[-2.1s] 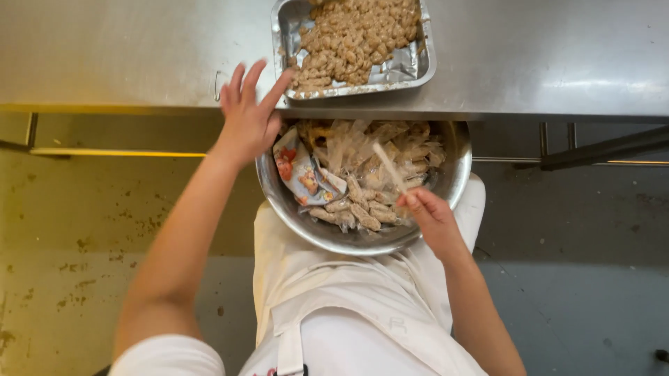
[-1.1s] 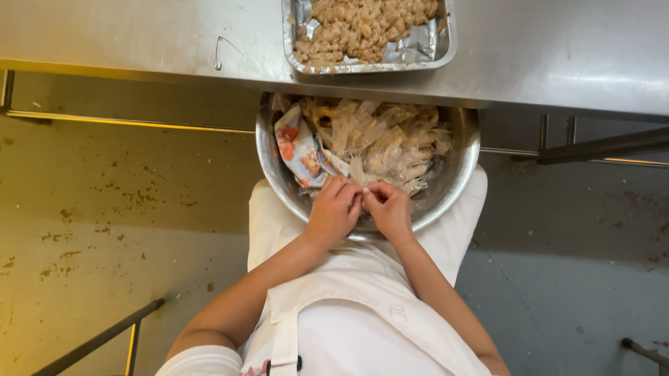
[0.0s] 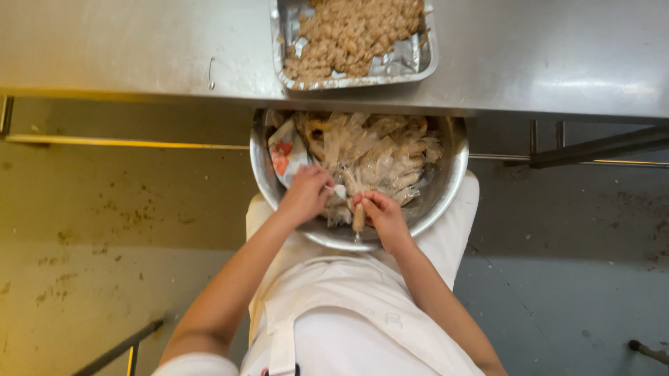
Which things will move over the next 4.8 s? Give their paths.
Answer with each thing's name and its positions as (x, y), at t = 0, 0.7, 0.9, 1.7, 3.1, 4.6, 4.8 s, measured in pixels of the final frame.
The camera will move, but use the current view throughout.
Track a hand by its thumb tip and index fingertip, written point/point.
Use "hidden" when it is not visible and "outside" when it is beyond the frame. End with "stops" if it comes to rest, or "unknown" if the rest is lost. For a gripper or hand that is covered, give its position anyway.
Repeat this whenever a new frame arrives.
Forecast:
floral patterned cloth: (293, 159) (296, 176) (308, 189) stops
filled clear plastic sleeve: (359, 213) (358, 189) hidden hidden hidden hidden hidden
filled clear plastic sleeve: hidden hidden hidden (403, 174) (423, 188) (358, 213) (358, 211)
left hand: (330, 193)/(330, 188) (352, 194)/(336, 147) (339, 184)/(352, 168) (408, 160)/(412, 163) (297, 87)/(312, 65) (355, 216)/(355, 208) (351, 211)/(353, 208)
right hand: (362, 200)/(353, 199) (359, 187)/(351, 180) (422, 157)/(440, 141) (408, 177)/(403, 179) (430, 199)/(419, 210) (360, 210)/(363, 202) (358, 213)/(357, 206)

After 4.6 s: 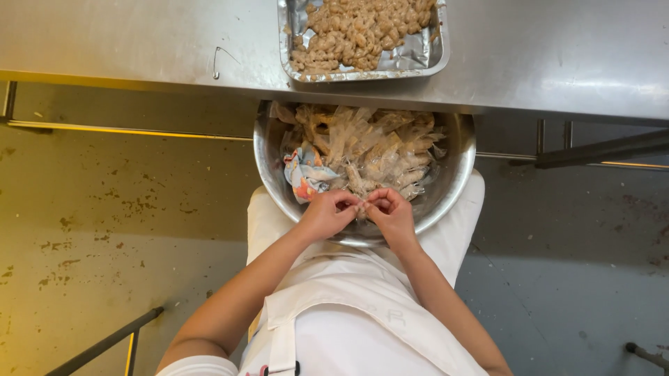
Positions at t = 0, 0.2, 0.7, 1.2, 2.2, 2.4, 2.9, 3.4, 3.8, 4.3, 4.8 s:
floral patterned cloth: (306, 173) (306, 173) (306, 173) (329, 179) (307, 164) stops
filled clear plastic sleeve: (363, 208) (362, 206) (362, 208) (348, 198) hidden hidden hidden hidden hidden hidden hidden
filled clear plastic sleeve: hidden hidden hidden hidden hidden (426, 125) (367, 212) (372, 210) (378, 205) (419, 180) (354, 166)
left hand: (359, 210)/(359, 203) (356, 205)/(357, 203) (318, 113)/(318, 84) (350, 188)/(351, 184) (377, 61)/(392, 21) (361, 169)/(369, 154) (376, 142)/(386, 164) (360, 160)/(372, 151) (375, 201)/(370, 195) (288, 97)/(297, 58) (350, 175)/(355, 182)
right hand: (364, 205)/(368, 197) (362, 208)/(361, 200) (369, 192)/(358, 194) (350, 195)/(345, 195) (417, 96)/(421, 100) (425, 128)/(422, 127) (380, 188)/(373, 190) (373, 193)/(365, 204) (381, 203)/(376, 202) (425, 188)/(414, 188) (374, 159)/(371, 164)

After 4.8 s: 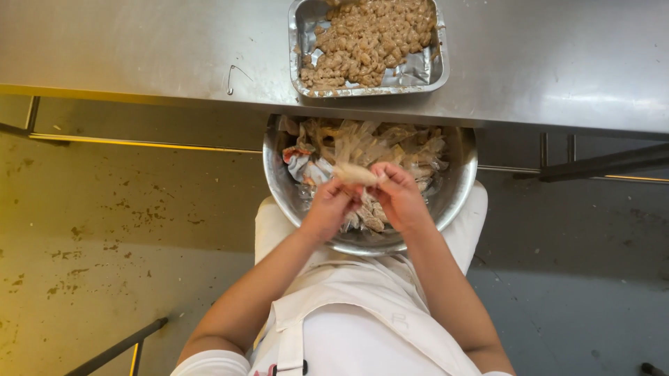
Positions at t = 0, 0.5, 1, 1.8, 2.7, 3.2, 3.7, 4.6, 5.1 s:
floral patterned cloth: (306, 166) (306, 166) (306, 166) (306, 166) (306, 166) (318, 177) (341, 183) (305, 164) (305, 164)
filled clear plastic sleeve: (359, 175) (339, 212) (366, 179) (369, 193) (361, 214) (365, 220) (355, 198) hidden hidden
filled clear plastic sleeve: hidden hidden hidden hidden hidden hidden hidden (448, 162) (401, 212)
left hand: (355, 184)/(359, 191) (245, 94)/(239, 69) (316, 144)/(328, 141) (325, 144)/(328, 143) (357, 212)/(357, 209) (329, 200)/(331, 192) (335, 186)/(333, 178) (443, 173)/(444, 177) (391, 145)/(400, 154)
right hand: (378, 169)/(375, 174) (352, 203)/(352, 198) (387, 170)/(385, 170) (384, 190)/(384, 186) (367, 212)/(359, 205) (364, 201)/(358, 200) (355, 202)/(352, 204) (463, 156)/(464, 138) (407, 199)/(397, 204)

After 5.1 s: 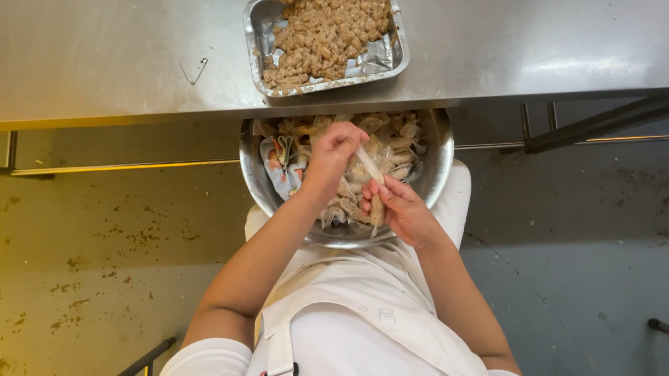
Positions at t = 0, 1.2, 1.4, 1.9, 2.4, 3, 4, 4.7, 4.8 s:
floral patterned cloth: (283, 164) (283, 164) (283, 164) (283, 164) (283, 164) (283, 164) (297, 173) (279, 165) (279, 165)
filled clear plastic sleeve: (376, 201) (375, 178) (336, 170) (335, 183) (342, 205) (338, 211) (358, 190) hidden hidden
filled clear plastic sleeve: hidden hidden hidden hidden hidden hidden hidden (404, 130) (406, 147)
left hand: (358, 135)/(367, 143) (259, 134)/(264, 99) (333, 180)/(322, 145) (336, 171)/(337, 170) (338, 201)/(336, 197) (334, 193)/(334, 188) (292, 171)/(273, 137) (388, 161)/(396, 119) (405, 152)/(401, 152)
right hand: (381, 187)/(373, 193) (376, 180)/(374, 184) (339, 174)/(341, 176) (340, 184)/(338, 176) (344, 197)/(343, 188) (341, 206)/(334, 199) (355, 174)/(347, 175) (406, 135)/(404, 137) (414, 133)/(408, 131)

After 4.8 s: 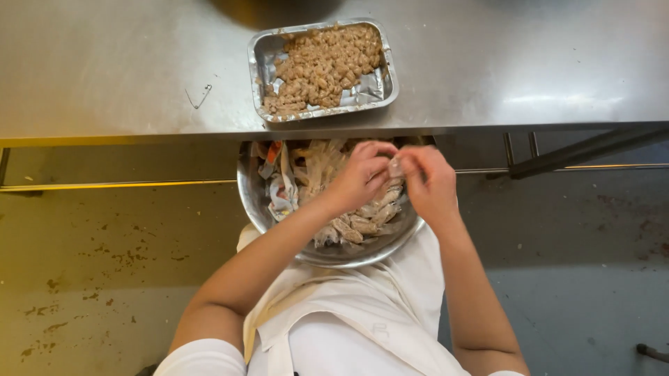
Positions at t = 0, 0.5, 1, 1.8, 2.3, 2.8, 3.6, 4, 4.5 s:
filled clear plastic sleeve: (395, 170) (366, 210) (361, 217) (394, 197) (316, 185) (311, 221) (332, 190) (336, 197) (334, 216)
left hand: (394, 175)/(391, 174) (363, 161)/(374, 177) (326, 161)/(338, 153) (270, 120)/(288, 92) (321, 198)/(332, 207) (214, 114)/(190, 93) (310, 163)/(315, 164) (300, 169)/(305, 165) (329, 214)/(329, 211)
right hand: (403, 158)/(398, 156) (373, 191)/(359, 189) (363, 202)/(355, 216) (398, 205)/(389, 210) (333, 177)/(330, 178) (324, 208)/(322, 204) (351, 187)/(350, 187) (350, 194)/(349, 193) (334, 215)/(338, 206)

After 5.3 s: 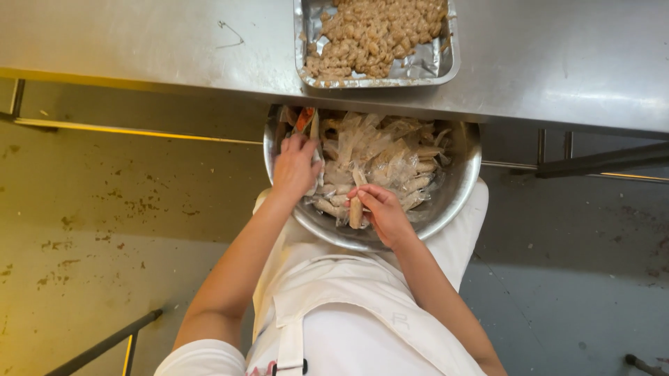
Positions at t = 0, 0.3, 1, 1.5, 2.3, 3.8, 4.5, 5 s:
floral patterned cloth: (311, 151) (346, 192) (308, 163) stops
filled clear plastic sleeve: (356, 210) (357, 193) hidden hidden hidden hidden hidden hidden
filled clear plastic sleeve: hidden hidden hidden (416, 166) (394, 208) (356, 192) (354, 187) (374, 169)
left hand: (318, 164)/(317, 144) (356, 188)/(352, 180) (357, 173)/(363, 160) (414, 166)/(415, 165) (384, 145)/(398, 140) (355, 165)/(360, 173) (248, 62)/(236, 41) (308, 107)/(309, 107)
right hand: (357, 193)/(348, 192) (359, 192)/(355, 192) (429, 159)/(441, 137) (420, 158)/(411, 160) (394, 187)/(386, 196) (370, 176)/(367, 177) (375, 182)/(373, 184) (399, 164)/(397, 165)

